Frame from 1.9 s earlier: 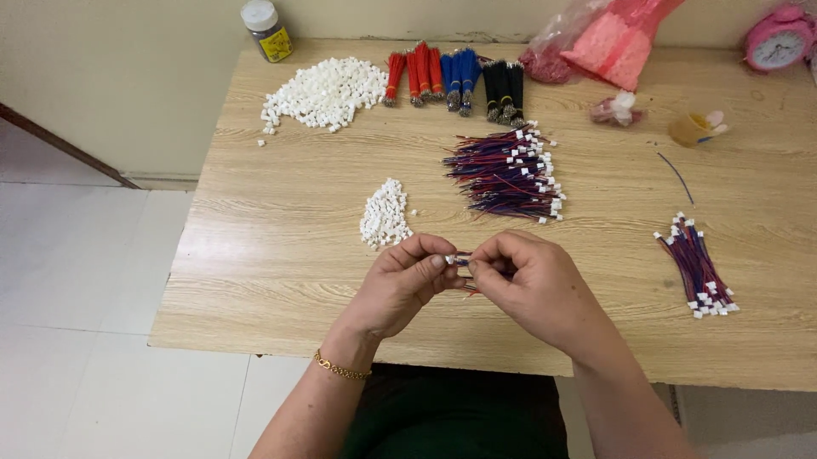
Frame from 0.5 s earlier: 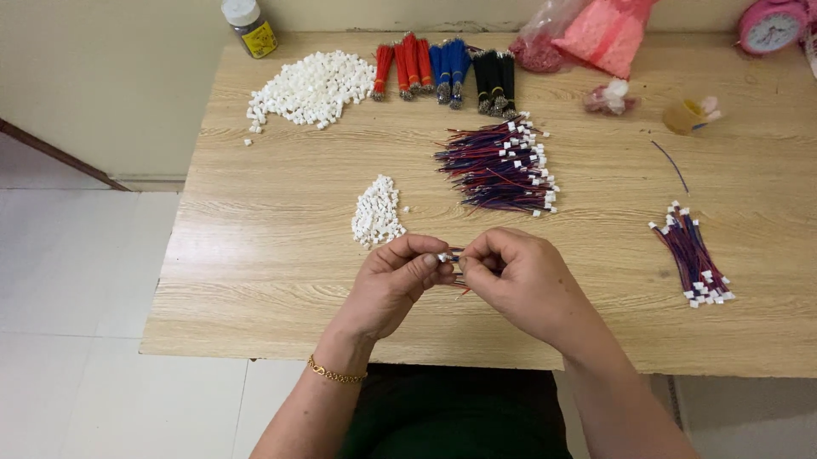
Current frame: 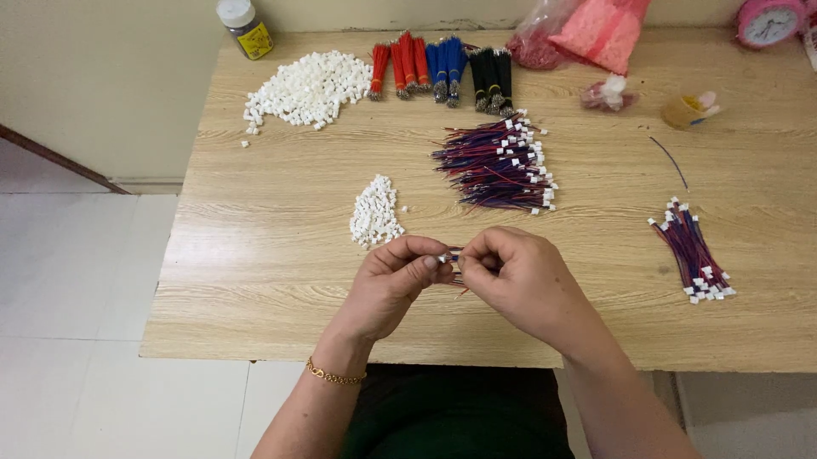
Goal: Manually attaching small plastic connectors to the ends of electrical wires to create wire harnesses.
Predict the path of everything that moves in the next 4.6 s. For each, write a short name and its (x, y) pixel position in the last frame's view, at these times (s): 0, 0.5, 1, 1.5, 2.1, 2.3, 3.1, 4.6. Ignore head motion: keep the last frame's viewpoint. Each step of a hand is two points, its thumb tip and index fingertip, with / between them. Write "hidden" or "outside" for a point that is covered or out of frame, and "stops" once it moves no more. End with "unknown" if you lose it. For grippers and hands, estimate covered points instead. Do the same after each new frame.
small white plastic connector: (443, 258) (448, 260) (431, 244) (432, 243) (437, 251) (437, 251) (444, 252) (432, 258)
left hand: (435, 259)/(442, 248) (443, 258)/(450, 249) (425, 246)/(432, 236) (424, 246)/(433, 234) (432, 251)/(439, 242) (431, 250)/(438, 241) (438, 253)/(445, 243) (424, 272)/(433, 264)
right hand: (466, 265)/(469, 268) (462, 261)/(466, 266) (452, 260)/(443, 254) (447, 253)/(447, 251) (456, 251)/(464, 260) (457, 251)/(464, 257) (451, 248)/(460, 259) (538, 184)/(540, 171)

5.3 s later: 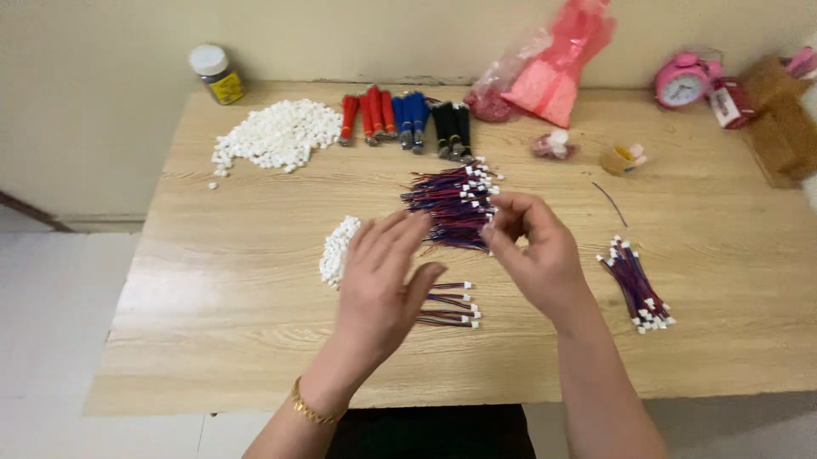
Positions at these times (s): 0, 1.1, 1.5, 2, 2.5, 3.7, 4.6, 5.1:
red, blue and black wire set: (460, 227) (454, 251) (437, 264) (428, 273) (429, 269) (428, 267) (414, 277) (414, 277)
left hand: (442, 265)/(430, 217) (404, 269)/(411, 266) (411, 274)/(416, 273) (423, 286)/(419, 264) (419, 272)/(420, 267) (405, 265)/(414, 261) (395, 272)/(402, 277) (388, 267)/(403, 271)
right hand: (487, 234)/(493, 201) (500, 235)/(497, 235) (446, 261)/(449, 249) (432, 272)/(425, 275) (436, 271)/(429, 274) (436, 268)/(431, 275) (410, 277)/(412, 282) (415, 277)/(416, 284)

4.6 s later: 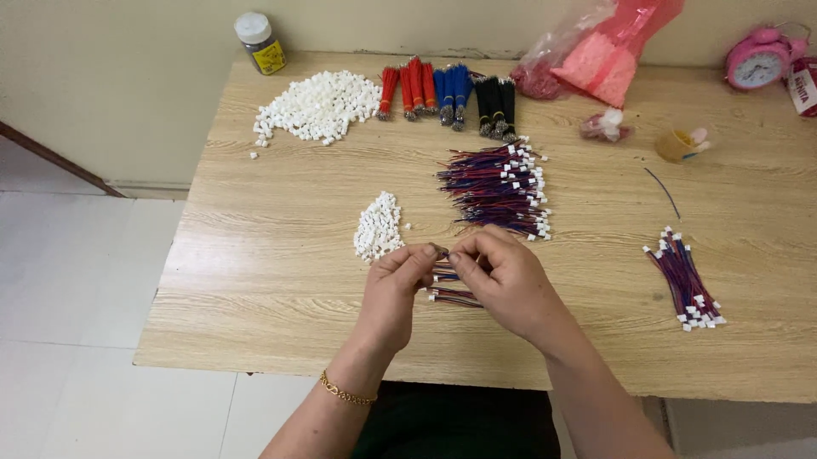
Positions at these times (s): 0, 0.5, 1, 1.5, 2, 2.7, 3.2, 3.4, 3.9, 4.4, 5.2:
red, blue and black wire set: (453, 255) (452, 255) (456, 265) (461, 265) (463, 268) (460, 274) (459, 273) (460, 272) (461, 272) (460, 270) (458, 264)
left hand: (433, 249)/(439, 255) (426, 243)/(440, 249) (385, 272)/(383, 260) (395, 260)/(383, 250) (403, 260)/(394, 253) (429, 266)/(437, 257) (432, 266)/(439, 258) (433, 268)/(442, 259) (433, 269)/(438, 258) (442, 269)/(447, 260) (427, 253)/(437, 246)
right hand: (450, 254)/(451, 260) (454, 255)/(455, 262) (457, 271)/(457, 274) (462, 272)/(460, 275) (463, 277)/(462, 279) (460, 280)/(462, 287) (464, 280)/(464, 287) (461, 279)/(466, 286) (461, 273)/(468, 281) (460, 268)/(462, 276) (455, 274)/(445, 268)

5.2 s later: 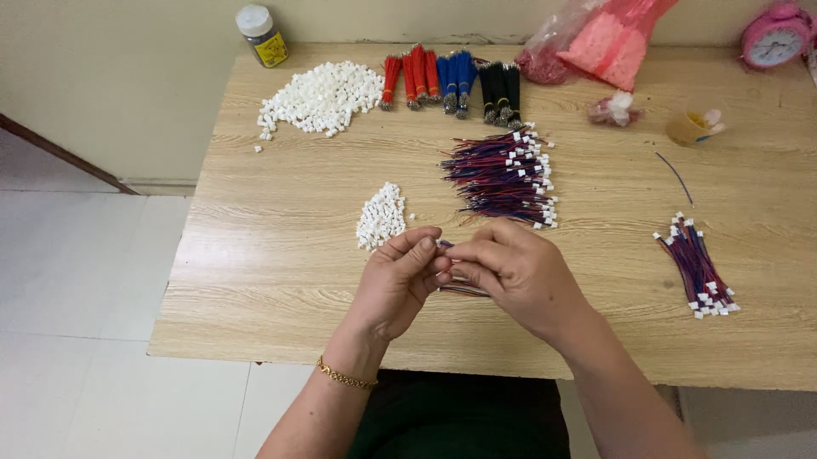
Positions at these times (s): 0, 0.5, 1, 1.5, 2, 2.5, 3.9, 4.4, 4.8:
red, blue and black wire set: hidden hidden hidden hidden hidden (500, 219) (476, 251) (472, 252) (490, 241)
small white plastic connector: (438, 242) (440, 247) (445, 250) (445, 249) (437, 268) (441, 264) hidden hidden (441, 268)
left hand: (429, 242)/(439, 235) (431, 248)/(440, 238) (436, 250)/(443, 242) (434, 252)/(441, 243) (430, 271)/(434, 267) (434, 269)/(440, 265) (481, 255)/(484, 228) (467, 255)/(479, 249) (439, 254)/(444, 256)
right hand: (456, 261)/(446, 256) (459, 252)/(465, 259) (463, 252)/(470, 261) (458, 252)/(458, 253) (448, 270)/(452, 270) (533, 239)/(539, 230) (489, 256)/(493, 257) (479, 248)/(482, 249) (544, 224)/(545, 229)

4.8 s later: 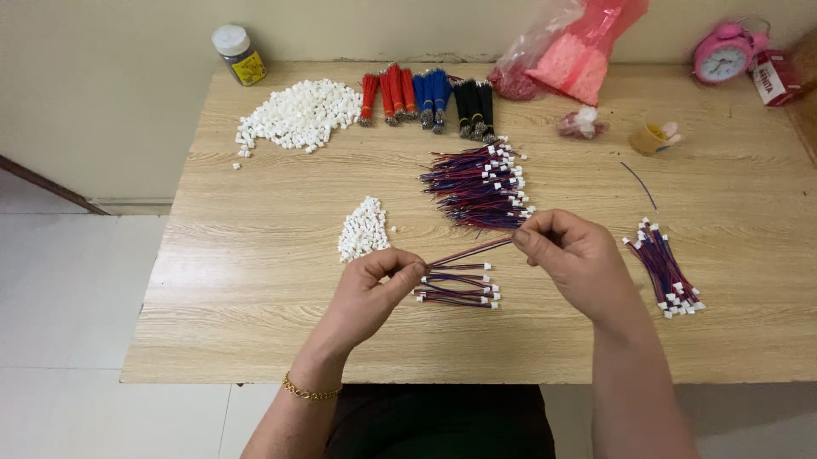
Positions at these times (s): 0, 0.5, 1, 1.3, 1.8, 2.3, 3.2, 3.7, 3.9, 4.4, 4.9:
red, blue and black wire set: (470, 251) (442, 266) (447, 256) (447, 260) (447, 256) (448, 257) (427, 267) (445, 251) (451, 248) (445, 258) (450, 267)
small white plastic connector: hidden hidden hidden hidden hidden hidden hidden hidden hidden (412, 246) (428, 261)
left hand: (422, 266)/(426, 267) (436, 269)/(440, 271) (437, 264)/(436, 254) (436, 260)/(435, 257) (433, 253)/(436, 255) (434, 252)/(438, 251) (416, 269)/(418, 265) (396, 234)/(389, 230) (391, 228)/(386, 231) (406, 247)/(416, 234) (417, 260)/(426, 251)
right hand: (520, 234)/(522, 238) (445, 264)/(442, 265) (453, 257)/(452, 267) (452, 257)/(451, 268) (451, 253)/(451, 271) (451, 257)/(452, 265) (434, 269)/(432, 273) (447, 252)/(444, 255) (451, 253)/(451, 252) (442, 263)/(443, 266) (448, 272)/(447, 276)

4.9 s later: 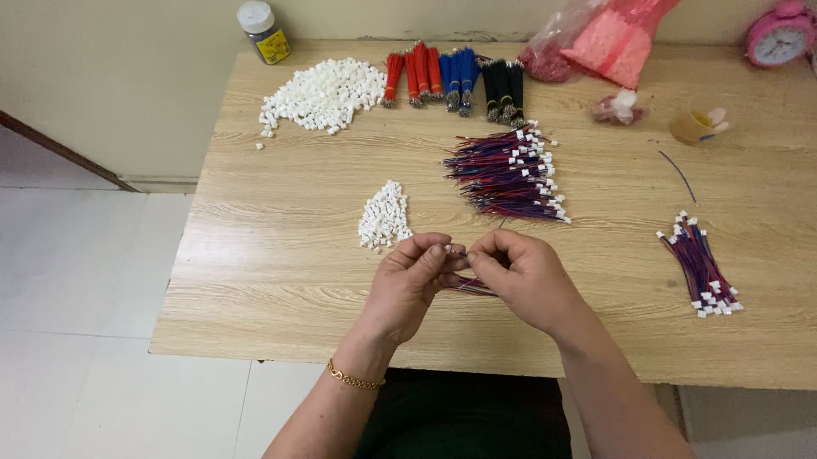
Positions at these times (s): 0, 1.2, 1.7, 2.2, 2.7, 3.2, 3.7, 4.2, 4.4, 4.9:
left hand: (440, 247)/(449, 238) (450, 258)/(457, 253) (449, 257)/(457, 255) (449, 256)/(458, 252) (444, 254)/(452, 250) (441, 256)/(444, 246) (427, 249)/(438, 239) (436, 257)/(449, 247) stops

